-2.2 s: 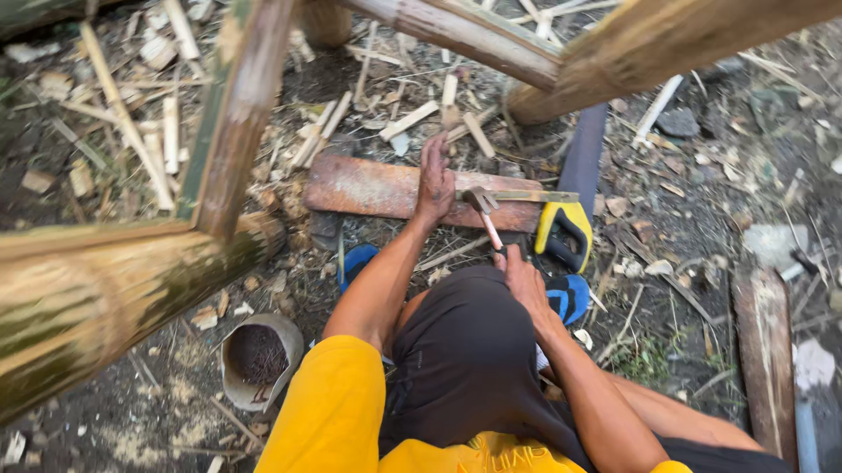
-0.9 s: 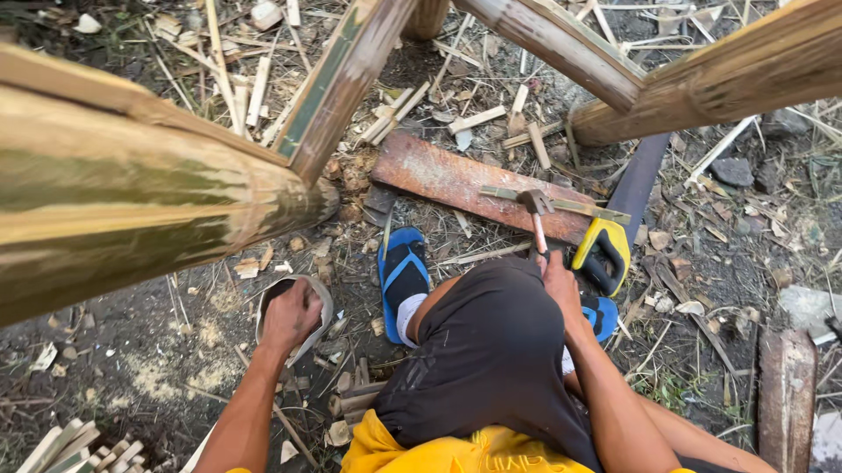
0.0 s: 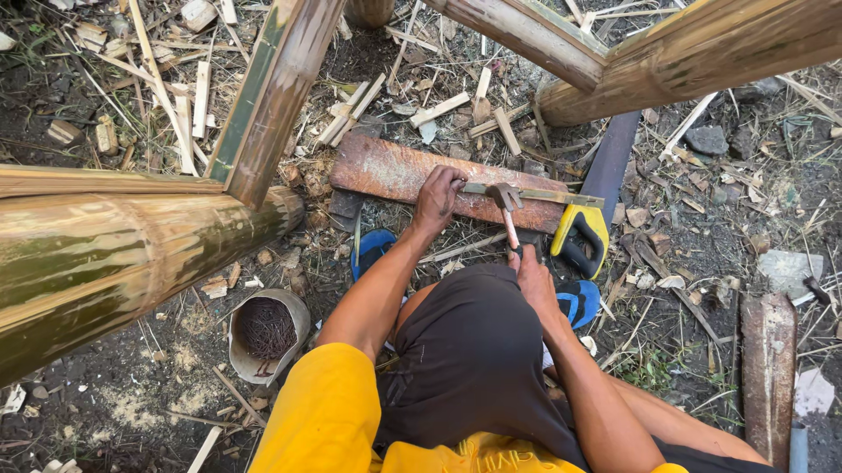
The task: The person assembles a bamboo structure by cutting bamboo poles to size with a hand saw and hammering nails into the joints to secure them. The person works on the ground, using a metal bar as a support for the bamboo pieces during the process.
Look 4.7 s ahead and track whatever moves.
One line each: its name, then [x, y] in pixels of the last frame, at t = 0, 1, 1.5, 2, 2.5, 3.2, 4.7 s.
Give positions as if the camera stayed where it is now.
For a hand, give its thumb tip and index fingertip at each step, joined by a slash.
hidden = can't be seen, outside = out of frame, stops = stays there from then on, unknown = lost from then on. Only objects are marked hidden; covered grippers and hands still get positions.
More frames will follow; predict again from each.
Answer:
claw hammer with orange and black handle: [512, 230] [496, 225] [513, 223] [609, 231] [604, 232] [749, 228] outside
thin bamboo strip: [531, 193] [532, 199] [536, 193] [526, 166] [568, 153] outside outside
left hand: [460, 180]/[463, 180] [464, 189]/[466, 186] [464, 188]/[464, 185] [473, 205]/[472, 199] [500, 258]/[510, 234] outside outside
right hand: [510, 255]/[521, 255] [507, 248]/[517, 243] [513, 253]/[520, 242] [554, 243]/[569, 247] [536, 246]/[558, 239] [659, 216]/[679, 221] outside

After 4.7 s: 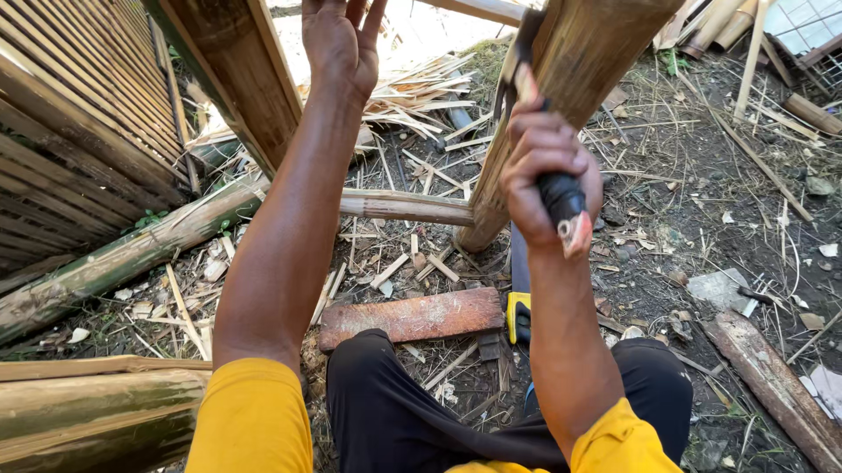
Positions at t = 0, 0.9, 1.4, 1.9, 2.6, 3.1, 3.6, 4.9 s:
claw hammer with orange and black handle: [529, 95] [512, 96] [505, 85] [502, 88] [510, 87] [476, 186] [479, 154] [495, 101]
thin bamboo strip: [467, 7] outside outside outside outside outside outside hidden
right hand: [559, 127]/[548, 117] [532, 123]/[519, 105] [527, 118]/[513, 104] [516, 116]/[503, 105] [526, 103]/[512, 102] [482, 169]/[478, 164] [492, 138]/[478, 124] [511, 113]/[499, 113]

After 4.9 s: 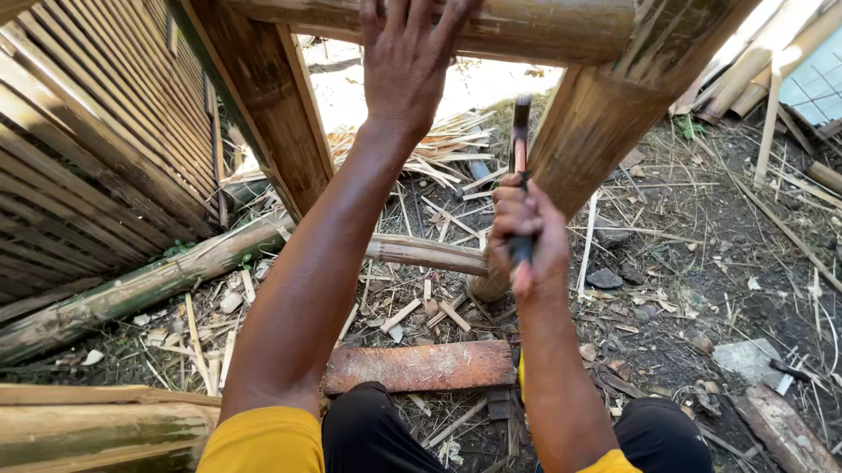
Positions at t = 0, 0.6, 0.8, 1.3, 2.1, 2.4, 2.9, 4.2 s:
claw hammer with orange and black handle: [520, 164] [505, 144] [523, 143] [353, 216] [327, 126] [354, 181] [345, 188] [345, 113]
left hand: [427, 30]/outside [423, 36]/outside [419, 39]/outside [450, 37]/outside [432, 43]/outside [258, 92]/[240, 34] [237, 115]/[203, 64] [306, 330]/[282, 295]
right hand: [534, 176]/[522, 176] [520, 173]/[508, 172] [527, 174]/[513, 172] [369, 198]/[361, 198] [361, 166]/[351, 169] [365, 176]/[361, 181] [356, 150]/[335, 151] [368, 140]/[359, 141]

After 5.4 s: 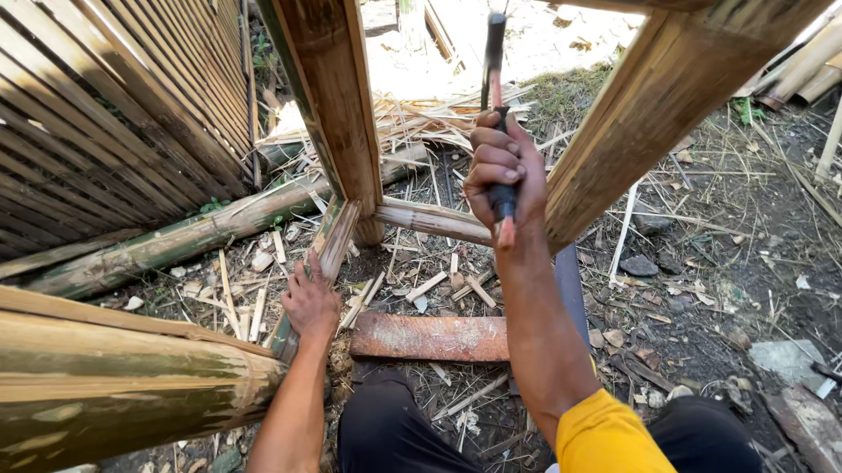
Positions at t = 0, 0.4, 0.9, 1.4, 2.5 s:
claw hammer with orange and black handle: [497, 99] [490, 105] [507, 183] [497, 77] [474, 404]
right hand: [508, 134]/[495, 137] [503, 140]/[490, 142] [514, 162]/[497, 145] [503, 129]/[488, 122] [485, 398]/[484, 392]

